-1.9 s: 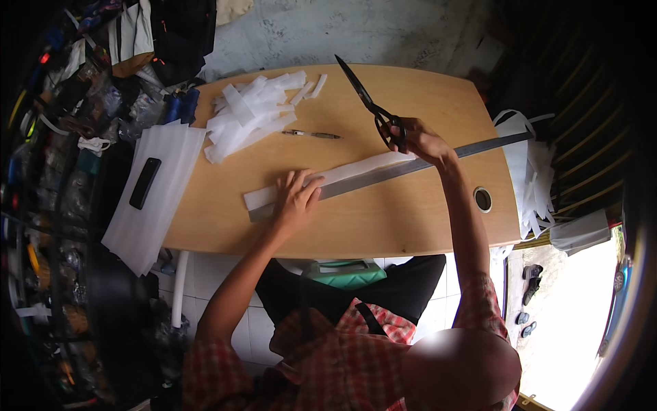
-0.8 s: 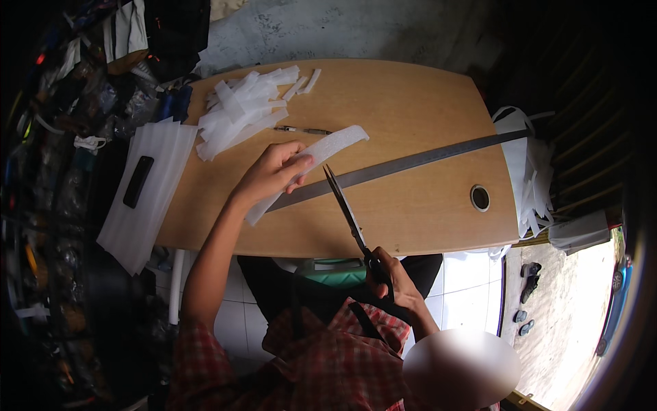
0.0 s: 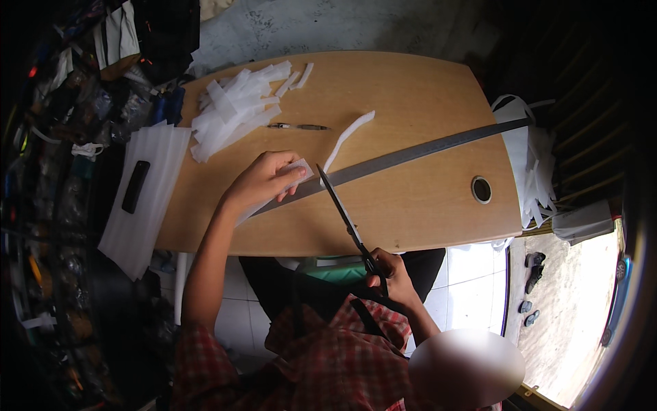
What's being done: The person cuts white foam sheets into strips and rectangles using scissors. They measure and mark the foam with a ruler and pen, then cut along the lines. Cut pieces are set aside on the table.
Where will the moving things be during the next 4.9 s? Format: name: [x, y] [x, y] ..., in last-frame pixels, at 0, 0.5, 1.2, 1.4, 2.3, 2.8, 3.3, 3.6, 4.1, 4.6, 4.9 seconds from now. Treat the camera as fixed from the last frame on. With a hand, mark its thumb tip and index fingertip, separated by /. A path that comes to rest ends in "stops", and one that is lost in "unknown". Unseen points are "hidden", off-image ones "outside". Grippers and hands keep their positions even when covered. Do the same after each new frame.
black scissors: [359, 245] [386, 224] [386, 224] [387, 226] [360, 101] [345, 91] [347, 101] stops
white foam strip: [279, 185] [214, 97] hidden hidden hidden hidden hidden hidden hidden hidden hidden
short white foam strip: [345, 136] [345, 136] [340, 137] [311, 94] [212, 101] [212, 101] hidden hidden hidden hidden hidden
long tapered white foam sheet: hidden hidden hidden hidden hidden hidden [515, 158] [515, 158] [515, 158] [523, 154] [547, 143]
left hand: [305, 170]/[300, 180] [250, 98]/[246, 82] [329, 152]/[320, 139] [292, 120]/[283, 108] outside [277, 269]/[312, 186] [414, 205]/[418, 203] [450, 226]/[457, 222] [454, 228]/[458, 222] [456, 229]/[460, 224] [460, 229]/[462, 224]
right hand: [370, 284]/[372, 269] [403, 259]/[390, 254] [405, 256]/[391, 253] [405, 257]/[392, 254] [367, 125]/[379, 121] [343, 116]/[349, 111] [504, 191]/[505, 189] [509, 238]/[506, 236] [496, 217]/[496, 211] [526, 202]/[535, 205] [572, 184]/[576, 190]

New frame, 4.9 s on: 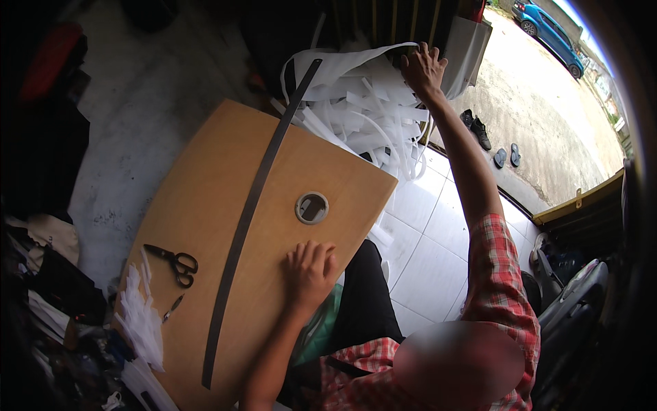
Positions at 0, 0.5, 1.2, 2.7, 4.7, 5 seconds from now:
long tapered white foam sheet: [344, 62] [343, 37] [298, 36] [268, 282] [215, 280] [224, 264]
left hand: [332, 256]/[330, 249] [334, 254]/[332, 247] [304, 237]/[301, 228] [188, 391]/[192, 385] [189, 379]/[190, 372] [193, 367]/[196, 362]
right hand: [403, 59]/[414, 57] outside unknown

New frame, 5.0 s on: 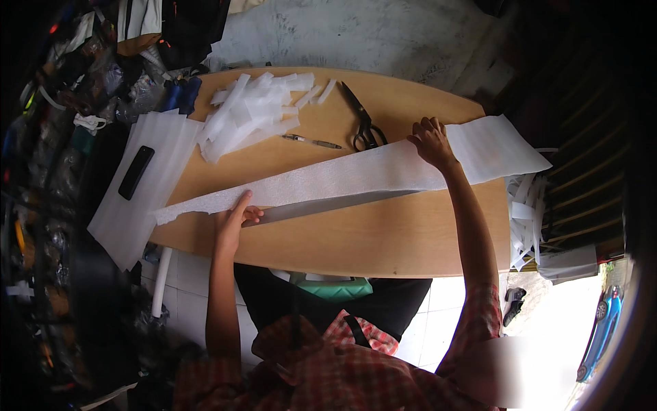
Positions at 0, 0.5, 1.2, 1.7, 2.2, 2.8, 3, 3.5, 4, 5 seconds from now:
long tapered white foam sheet: [370, 171] [374, 172] [403, 151] [415, 136] [393, 146] [382, 170] [386, 167] [391, 161] [396, 159] [396, 166]
left hand: [248, 193]/[251, 192] [228, 191]/[234, 199] [215, 197]/[220, 206] [243, 190]/[239, 197] [260, 193]/[254, 198] [232, 194]/[230, 196] [238, 203]/[232, 196] [281, 204]/[284, 194] [319, 198]/[324, 190] [319, 204]/[328, 196]
right hand: [409, 138]/[414, 132] [408, 173]/[422, 146] [503, 165]/[508, 167] [529, 148]/[537, 147] [414, 151]/[421, 137] [363, 180]/[363, 159] [371, 180]/[364, 157] [357, 189]/[341, 171] [358, 177]/[347, 165] [371, 138]/[377, 133]

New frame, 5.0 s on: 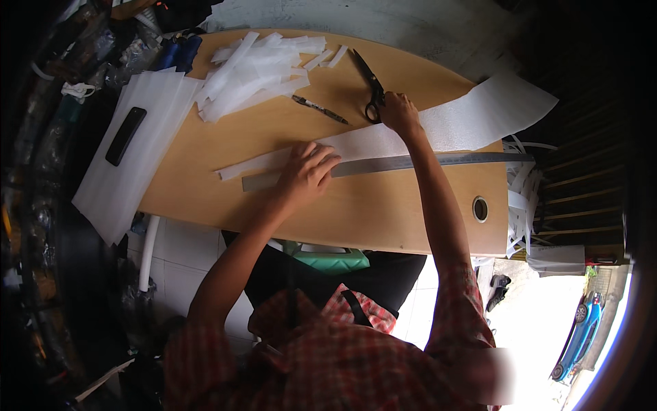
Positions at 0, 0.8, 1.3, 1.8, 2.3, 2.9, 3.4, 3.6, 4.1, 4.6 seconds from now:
black scissors: [374, 88] [397, 80] [335, 240] [318, 243] [323, 252] [335, 243] [341, 251] [347, 253] [359, 257] [351, 262]
long tapered white foam sheet: [400, 136] [396, 130] [404, 122] [413, 122] [429, 119] stops
small ragged white foam strip: hidden hidden hidden hidden [256, 190] [322, 199] [334, 218] [337, 223] [311, 184] [297, 157]
left hand: [325, 168]/[335, 159] [297, 144]/[306, 136] [263, 157]/[258, 152] [272, 180]/[267, 182] [252, 166]/[255, 168] [314, 177]/[305, 191] [334, 191]/[323, 205] [341, 199]/[329, 212] [301, 150]/[291, 146] [275, 132]/[262, 139]
right hand: [380, 105]/[386, 101] [400, 97]/[395, 100] [362, 281]/[346, 261] [332, 277]/[328, 262] [331, 294]/[332, 268] [349, 297]/[340, 270] [339, 297]/[341, 278] [342, 296]/[344, 278] [358, 302]/[356, 275] [347, 309]/[347, 280]

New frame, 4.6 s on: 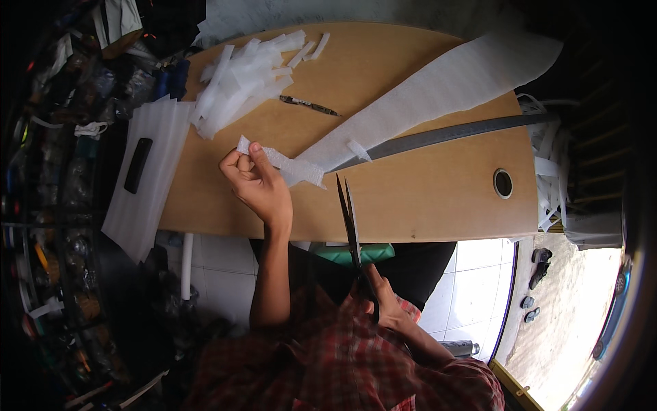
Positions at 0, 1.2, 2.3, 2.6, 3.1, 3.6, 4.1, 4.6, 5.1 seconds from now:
black scissors: [357, 262] [361, 241] [410, 232] [414, 222] [414, 220] [404, 210] [373, 86] [360, 58] [363, 60]
long tapered white foam sheet: [426, 95] [426, 95] [426, 95] [426, 95] [426, 95] [417, 93] [393, 107] stops
small ragged white foam strip: [283, 164] [301, 174] [356, 166] [358, 166] [211, 76] hidden hidden hidden hidden
left hand: [256, 145]/[247, 153] [275, 174]/[265, 182] [360, 165]/[366, 147] [359, 166]/[361, 160] [218, 78]/[216, 70] [295, 185]/[301, 164] [261, 176]/[272, 161] [316, 177]/[315, 157] [314, 175]/[313, 157]
right hand: [354, 310]/[361, 278] [348, 298]/[363, 263] [404, 271]/[397, 245] [416, 264]/[403, 250] [421, 253]/[405, 247] [402, 237]/[409, 234] [377, 112]/[407, 102] [387, 76]/[387, 62] [408, 94]/[413, 67]

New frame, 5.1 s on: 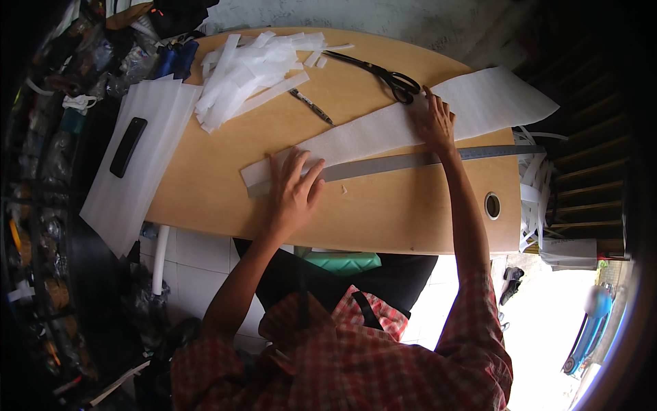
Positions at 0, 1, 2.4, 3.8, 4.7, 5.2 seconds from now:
black scissors: [382, 74] [382, 74] [382, 74] [379, 73] [413, 204] [400, 253]
long tapered white foam sheet: [400, 125] [419, 130] [420, 129] [420, 129] [420, 129] [435, 130]
pen: [311, 106] [311, 106] [390, 168] [332, 112] stops
left hand: [319, 180]/[321, 162] [325, 182]/[334, 158] [328, 183]/[342, 159] [329, 182]/[336, 160] [332, 173]/[333, 154] [333, 150]/[330, 126]
right hand: [414, 113]/[423, 88] [372, 148]/[368, 137] [359, 151]/[367, 160] [391, 89]/[391, 77] [445, 247]/[413, 226] [415, 287]/[396, 272]

